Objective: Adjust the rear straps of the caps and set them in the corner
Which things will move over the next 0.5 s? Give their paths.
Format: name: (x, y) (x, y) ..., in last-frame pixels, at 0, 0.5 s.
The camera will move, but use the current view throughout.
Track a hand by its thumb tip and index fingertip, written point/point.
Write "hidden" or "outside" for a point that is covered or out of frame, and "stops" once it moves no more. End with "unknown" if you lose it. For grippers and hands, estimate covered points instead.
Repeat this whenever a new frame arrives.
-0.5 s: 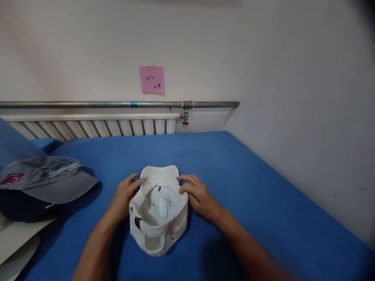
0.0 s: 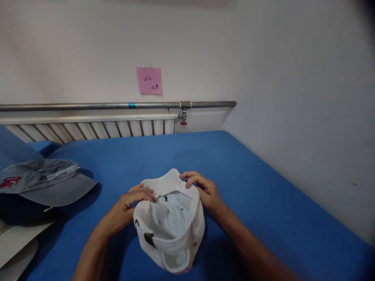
white baseball cap: (170, 220) (133, 177)
left hand: (151, 207)/(155, 206) (126, 179)/(127, 171)
right hand: (191, 186)/(187, 189) (181, 190)/(177, 179)

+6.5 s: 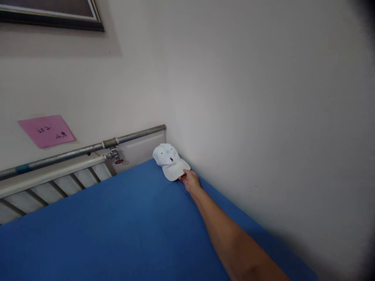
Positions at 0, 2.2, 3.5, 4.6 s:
gray "Always" baseball cap: hidden (116, 260) outside outside

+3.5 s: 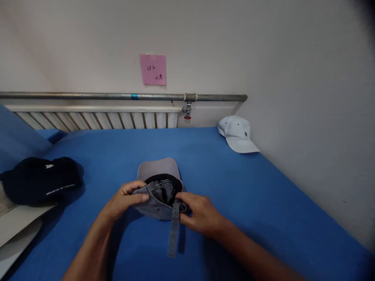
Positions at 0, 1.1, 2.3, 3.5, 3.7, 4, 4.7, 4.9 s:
left hand: (148, 196)/(148, 194) (133, 196)/(136, 196) (159, 212)/(161, 212) (159, 202)/(162, 201) (160, 202)/(163, 204) (160, 206)/(162, 210) (161, 204)/(160, 205) (162, 204)/(160, 206)
right hand: (178, 213)/(174, 202) (207, 203)/(204, 208) (166, 210)/(155, 194) (169, 199)/(169, 196) (168, 201)/(168, 199) (167, 207)/(168, 202) stops

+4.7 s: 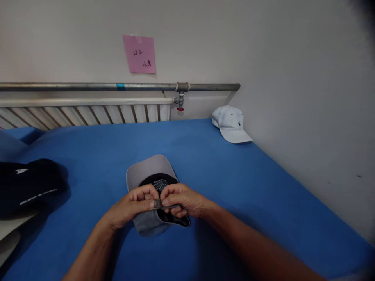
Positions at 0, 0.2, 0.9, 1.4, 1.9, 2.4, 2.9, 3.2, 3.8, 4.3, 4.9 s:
right hand: (163, 204)/(164, 199) (162, 203)/(163, 199) (162, 200)/(156, 198) (162, 201)/(163, 199) (163, 196)/(161, 195) (164, 202)/(164, 200) (162, 208)/(160, 206) (164, 200)/(164, 199) (167, 197)/(167, 199) (165, 201)/(163, 203) (167, 203)/(167, 198)

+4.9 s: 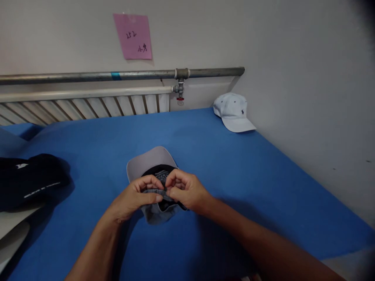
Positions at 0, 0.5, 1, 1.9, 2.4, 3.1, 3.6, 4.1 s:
left hand: (163, 198)/(162, 190) (161, 195)/(161, 189) (161, 192)/(159, 186) (161, 190)/(157, 193) (154, 190)/(149, 193) (156, 198)/(153, 196) (158, 198)/(157, 195) (156, 205)/(154, 203)
right hand: (168, 192)/(168, 188) (164, 188)/(167, 187) (162, 199)/(157, 188) (162, 197)/(157, 193) (165, 196)/(159, 194) (166, 198)/(158, 189) (167, 198)/(159, 196) (163, 202)/(161, 202)

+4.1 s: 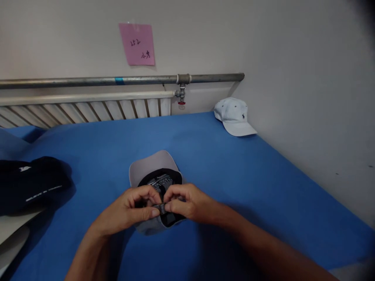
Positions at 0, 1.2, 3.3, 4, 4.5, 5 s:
gray "Always" baseball cap: (157, 190) (157, 191) (172, 185) (149, 189) (155, 199) (158, 202)
left hand: (159, 210)/(157, 208) (158, 205)/(148, 207) (153, 196)/(163, 193) (127, 167)/(125, 161) (115, 177)/(116, 172) (123, 185)/(127, 180)
right hand: (166, 207)/(164, 207) (167, 198)/(168, 199) (208, 154)/(202, 153) (178, 176)/(175, 164) (179, 171)/(172, 173) (186, 186)/(175, 176)

